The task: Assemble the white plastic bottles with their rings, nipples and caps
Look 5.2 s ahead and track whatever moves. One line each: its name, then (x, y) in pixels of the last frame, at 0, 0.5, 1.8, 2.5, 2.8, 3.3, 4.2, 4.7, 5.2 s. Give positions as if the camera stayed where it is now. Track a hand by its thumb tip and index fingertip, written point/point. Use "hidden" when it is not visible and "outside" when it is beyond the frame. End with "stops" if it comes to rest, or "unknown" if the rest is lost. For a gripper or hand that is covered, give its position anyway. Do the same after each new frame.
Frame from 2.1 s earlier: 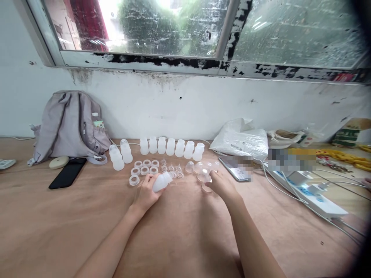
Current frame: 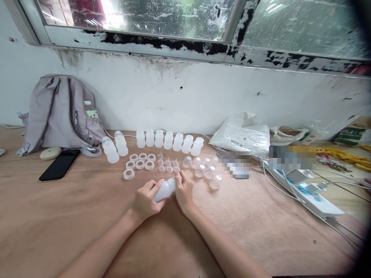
white plastic bottle: (164, 191) (159, 180) (156, 175) (132, 142) stops
clear dome cap: (174, 183) (171, 174) (155, 161) hidden hidden hidden (129, 132) stops
white screw ring: (129, 175) (129, 175) (129, 175) (129, 175) (129, 175) (129, 175) (131, 173) (133, 172) (153, 184)
clear silicone nipple: hidden hidden hidden hidden hidden hidden (178, 169) (160, 179) (156, 183)
left hand: (165, 196)/(165, 181) (162, 184)/(159, 172) (158, 163)/(158, 155) (131, 130)/(127, 127) (132, 131)/(129, 129) (132, 130)/(131, 129) (137, 171)/(134, 160) (139, 172)/(136, 164) (157, 187)/(158, 178)
right hand: (178, 174)/(177, 182) (166, 178)/(167, 170) (166, 182)/(162, 177) (166, 181)/(161, 176) (166, 180)/(161, 176) (166, 180)/(161, 175) (180, 170)/(179, 166) (164, 180)/(162, 176) (163, 186)/(156, 181)

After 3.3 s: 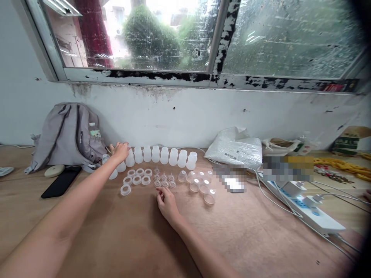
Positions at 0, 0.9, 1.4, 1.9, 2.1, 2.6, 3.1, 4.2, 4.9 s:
white screw ring: (126, 190) (128, 188) (129, 187) (147, 199) (146, 201) (148, 202) (148, 203) (150, 198) (153, 200)
clear silicone nipple: hidden (173, 184) (155, 194) (150, 198) (148, 200) (149, 200) (149, 201) (152, 195) (153, 197)
left hand: (129, 147)/(129, 146) (133, 187)/(131, 176) (135, 187)/(132, 179) (151, 202)/(151, 193) (151, 204)/(151, 196) (153, 208)/(152, 196) (148, 199)/(148, 200) (150, 200)/(152, 198) (148, 205)/(152, 201)
right hand: (161, 195)/(155, 190) (174, 185)/(174, 180) (158, 195)/(157, 191) (158, 201)/(151, 196) (159, 198)/(153, 194) (158, 199)/(152, 196) (158, 199)/(152, 195) (159, 201)/(157, 202) (158, 202)/(158, 201)

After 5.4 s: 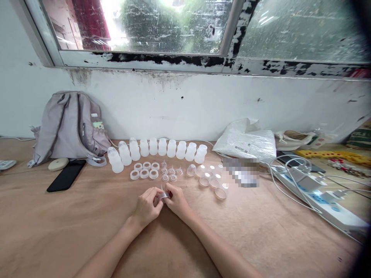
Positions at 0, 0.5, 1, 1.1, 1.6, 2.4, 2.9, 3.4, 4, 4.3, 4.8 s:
white screw ring: (164, 196) (163, 193) (154, 190) (152, 191) (151, 188) (150, 186) (150, 186) (150, 186) (150, 187) (157, 196) (173, 189)
clear silicone nipple: (164, 193) (164, 191) (158, 188) (157, 190) (154, 189) (154, 187) (154, 187) (154, 187) (154, 187) (162, 195) (179, 186)
left hand: (158, 199)/(163, 196) (159, 197)/(162, 193) (153, 188)/(154, 186) (153, 190)/(155, 187) (149, 182)/(154, 183) (153, 186)/(155, 182) (153, 186)/(155, 182) (153, 186)/(155, 182) (153, 191)/(155, 182) (155, 201)/(164, 198) (148, 151)/(144, 143)
right hand: (167, 196)/(170, 197) (166, 193)/(167, 194) (164, 188)/(162, 185) (161, 189)/(160, 187) (154, 188)/(156, 187) (155, 186)/(157, 186) (155, 184)/(158, 188) (157, 184)/(159, 191) (158, 184)/(160, 190) (164, 192)/(166, 196) (181, 180)/(182, 189)

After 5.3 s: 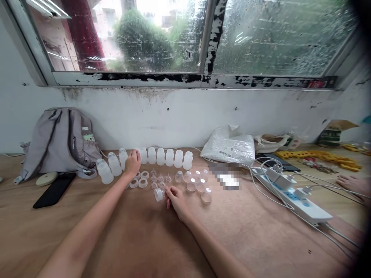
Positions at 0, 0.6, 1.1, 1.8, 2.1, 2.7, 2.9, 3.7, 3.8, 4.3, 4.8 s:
white plastic bottle: (136, 157) (142, 193) (153, 194) (154, 198) (155, 202) (159, 201) (159, 207) (156, 200) (154, 198) (151, 196) (153, 199)
white screw ring: (159, 195) (161, 190) (164, 184) (162, 191) (163, 194) (165, 191) (165, 192) (160, 186) (159, 185) (155, 183) (161, 188)
clear silicone nipple: (163, 192) (165, 189) (168, 183) (167, 189) (168, 191) (169, 188) (169, 188) (162, 180) (162, 179) (158, 176) (165, 183)
clear dome cap: (191, 185) (191, 185) (191, 185) (191, 185) (191, 185) (191, 185) (191, 185) (191, 185) (190, 185) (184, 187) (178, 180)
left hand: (140, 154)/(139, 153) (139, 191)/(139, 185) (154, 201)/(149, 185) (152, 203)/(153, 190) (153, 205)/(155, 192) (160, 207)/(157, 192) (160, 203)/(160, 195) (159, 201)/(155, 189) (156, 198)/(153, 188) (150, 192)/(150, 186) (154, 196)/(153, 190)
right hand: (166, 187)/(167, 196) (168, 185)/(168, 189) (171, 184)/(171, 184) (170, 185)/(170, 187) (169, 185)/(175, 195) (164, 191)/(163, 184) (166, 190)/(163, 183) (174, 185)/(174, 177) (179, 183)/(183, 173) (176, 185)/(181, 181) (181, 180)/(180, 174)

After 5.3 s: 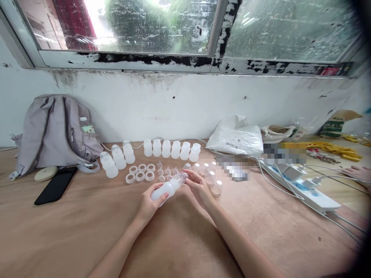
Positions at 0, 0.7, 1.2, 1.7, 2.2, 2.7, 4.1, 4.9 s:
white plastic bottle: (163, 192) (161, 195) (159, 196) (170, 190) (162, 197) (142, 203) (139, 149) (138, 148)
white screw ring: (175, 183) (172, 188) (172, 189) (177, 182) (173, 186) (138, 198) hidden hidden
clear dome cap: (181, 179) (176, 184) (176, 184) (180, 177) (177, 182) (136, 196) (137, 138) (135, 137)
left hand: (167, 193)/(165, 186) (164, 198)/(164, 188) (163, 197)/(163, 189) (165, 197)/(167, 183) (159, 204)/(157, 191) (144, 209)/(140, 201) (141, 139)/(138, 136) (139, 136)/(137, 134)
right hand: (187, 179)/(184, 170) (180, 181)/(178, 180) (180, 184)/(180, 183) (187, 176)/(183, 169) (185, 179)/(180, 178) (182, 181)/(178, 181) (177, 184)/(174, 184) (176, 185)/(174, 183)

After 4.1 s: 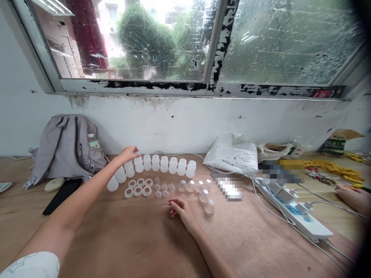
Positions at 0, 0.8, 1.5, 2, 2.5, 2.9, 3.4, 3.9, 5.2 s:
white screw ring: (147, 192) (147, 192) (148, 194) (155, 204) (154, 210) (154, 211) (154, 204) (156, 208) (156, 207)
clear silicone nipple: (165, 193) (165, 193) (165, 193) (162, 206) (155, 209) (155, 210) (156, 202) (157, 206) (156, 205)
left hand: (140, 155)/(138, 153) (139, 153)/(138, 151) (150, 197)/(150, 197) (155, 209)/(156, 199) (158, 217)/(159, 207) (158, 219)/(159, 208) (151, 200)/(152, 201) (152, 200)/(156, 199) (155, 205)/(156, 203)
right hand: (171, 202)/(169, 202) (170, 203)/(168, 201) (171, 200)/(168, 196) (159, 209)/(158, 206) (166, 205)/(158, 199) (165, 204)/(158, 199) (161, 208)/(156, 199) (159, 207)/(158, 205) (158, 206)/(156, 204)

